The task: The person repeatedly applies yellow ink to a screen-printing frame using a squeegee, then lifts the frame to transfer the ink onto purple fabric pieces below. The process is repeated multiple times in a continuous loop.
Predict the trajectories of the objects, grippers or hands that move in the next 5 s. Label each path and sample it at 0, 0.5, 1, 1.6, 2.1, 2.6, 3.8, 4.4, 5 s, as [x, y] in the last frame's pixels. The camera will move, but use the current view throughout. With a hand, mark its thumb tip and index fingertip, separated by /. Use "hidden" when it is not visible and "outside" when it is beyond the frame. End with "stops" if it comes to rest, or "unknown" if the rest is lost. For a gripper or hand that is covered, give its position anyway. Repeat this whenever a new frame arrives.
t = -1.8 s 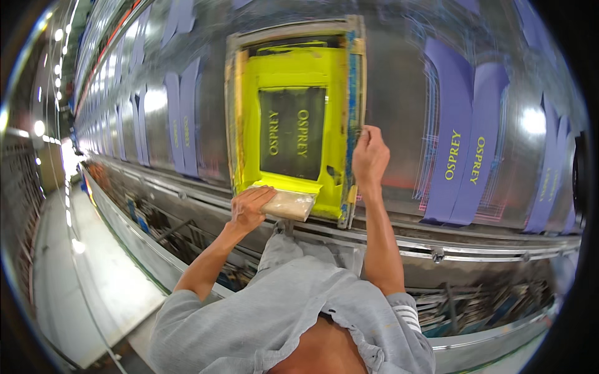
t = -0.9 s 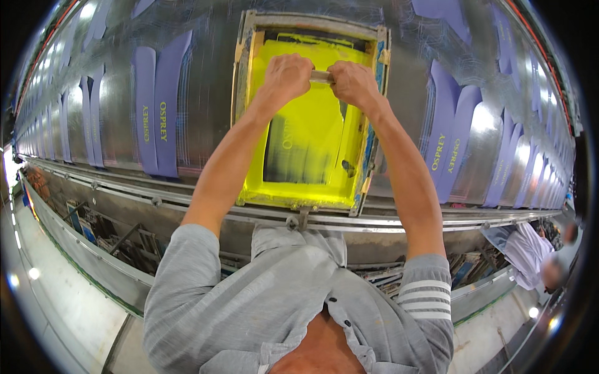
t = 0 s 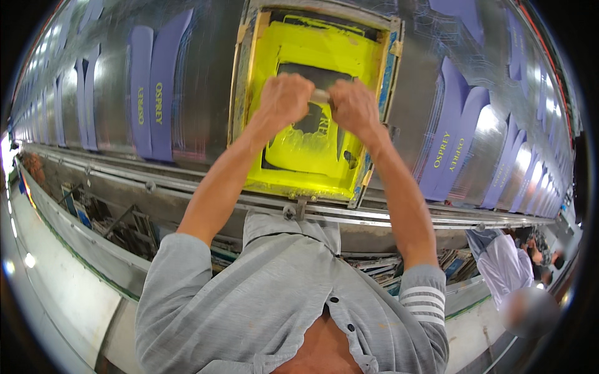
screen-printing frame with yellow ink: [314, 108] [314, 108] [314, 108] [329, 138] [359, 148] [367, 140] [394, 162] stops
wooden-handled squeegee: [319, 95] [317, 102] [309, 174] [321, 198] [342, 201] [345, 195] [395, 123] [377, 178] [372, 196]
left hand: [296, 111]/[302, 106] [298, 101]/[303, 98] [292, 173]/[302, 165] [305, 197]/[315, 189] [326, 202]/[337, 193] [331, 193]/[343, 185] [381, 123]/[385, 118] [361, 177]/[370, 170] [359, 197]/[367, 188]
right hand: [334, 114]/[331, 113] [337, 110]/[333, 111] [324, 175]/[323, 171] [413, 150]/[410, 150] [410, 155]/[405, 154] [417, 147]/[412, 145] [408, 134]/[404, 132] [391, 183]/[388, 185] [384, 199]/[384, 197]

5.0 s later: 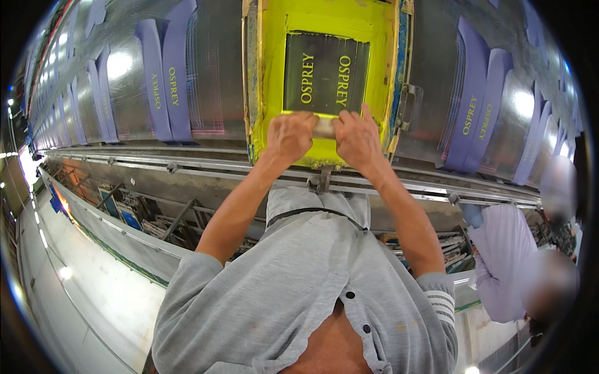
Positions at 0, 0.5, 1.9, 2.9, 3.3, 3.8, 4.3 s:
screen-printing frame with yellow ink: [326, 71] [329, 76] [206, 119] stops
wooden-handled squeegee: [323, 126] [332, 136] [272, 69] [274, 54] [282, 143] [340, 70] [342, 100]
left hand: [305, 127]/[316, 117] [307, 136]/[318, 128] [250, 72]/[255, 74] [253, 61]/[260, 57] [267, 139]/[273, 136] [320, 72]/[319, 72] [339, 106]/[337, 108]
right hand: [341, 129]/[339, 126] [425, 76]/[420, 84] [307, 59]/[320, 47] [295, 60]/[293, 60] [296, 137]/[297, 138] [354, 71]/[350, 67] [367, 98]/[367, 79]

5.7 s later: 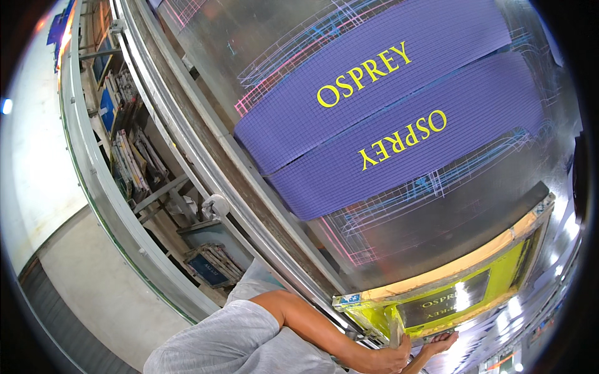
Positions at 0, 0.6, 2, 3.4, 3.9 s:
screen-printing frame with yellow ink: [447, 295] [460, 295] [393, 99] [371, 62] [371, 62]
wooden-handled squeegee: [396, 332] [413, 338] [337, 141] [353, 89] [389, 71]
left hand: [396, 361]/[404, 346] [410, 363]/[420, 349] [328, 131]/[337, 132] [341, 77]/[349, 82] [371, 58]/[376, 62]
right hand: [459, 333]/[450, 338] [471, 332]/[460, 338] [430, 178]/[428, 173] [365, 103]/[365, 108] [395, 92]/[393, 90]

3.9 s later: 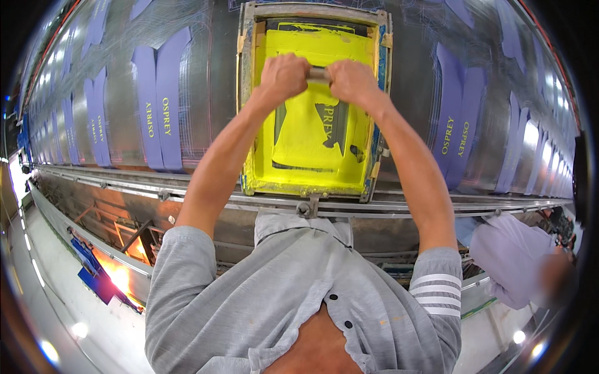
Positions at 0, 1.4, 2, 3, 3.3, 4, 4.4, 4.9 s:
screen-printing frame with yellow ink: [314, 107] [314, 107] [314, 75] [292, 60] [299, 65] stops
wooden-handled squeegee: [317, 73] [307, 153] [315, 135] [257, 33] outside outside [270, 76] outside
left hand: [298, 79]/[304, 77] [293, 156]/[301, 149] [291, 138]/[302, 130] [237, 42]/[245, 38] outside outside [257, 75]/[267, 69] outside
right hand: [336, 82]/[334, 81] [323, 152]/[327, 136] [401, 77]/[399, 79] [324, 4]/outside outside outside [286, 72]/[286, 73] outside

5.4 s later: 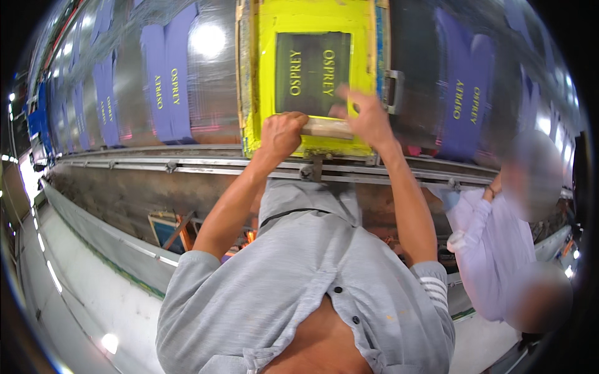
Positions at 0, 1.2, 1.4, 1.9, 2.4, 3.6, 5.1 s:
screen-printing frame with yellow ink: [313, 71] [281, 85] [289, 91] [289, 106] [289, 106] [289, 106] [306, 145]
wooden-handled squeegee: [316, 126] [274, 161] [278, 160] [300, 57] [299, 162] [305, 57] [299, 185]
left hand: [299, 132]/[309, 126] [256, 163]/[267, 153] [261, 157]/[271, 150] [281, 59]/[284, 58] [284, 158]/[292, 154] [284, 63]/[290, 62] [290, 186]/[296, 182]
right hand: [343, 120]/[351, 98] [360, 90]/[360, 90] [362, 87]/[361, 87] [315, 65]/[320, 54] [316, 162]/[314, 157] [326, 66]/[322, 63] [394, 140]/[393, 135]

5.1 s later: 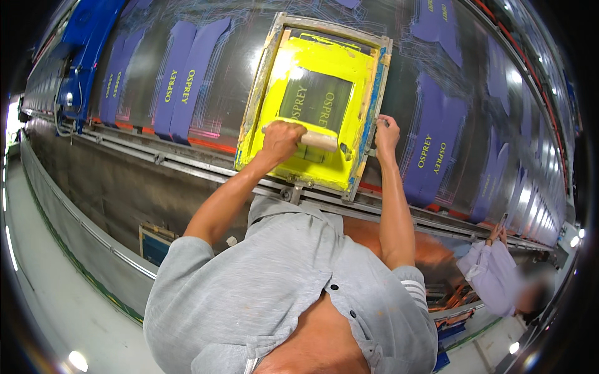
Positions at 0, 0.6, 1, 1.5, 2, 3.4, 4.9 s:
screen-printing frame with yellow ink: [314, 108] [321, 118] [328, 132] [398, 188] [408, 205] [402, 233] [148, 174]
wooden-handled squeegee: [303, 137] [330, 68] [347, 114] [383, 168] [412, 191] [395, 226] [117, 231]
left hand: [295, 137]/[301, 135] [322, 70]/[326, 69] [354, 129]/[339, 121] [389, 174]/[376, 142] [413, 206]/[406, 194] [398, 241]/[387, 187] [112, 236]/[114, 232]
right hand: [378, 121]/[378, 120] [381, 134]/[383, 130] [392, 144]/[394, 136] [444, 221]/[445, 221] [437, 257]/[431, 253] [437, 260]/[436, 256] [173, 121]/[174, 120]

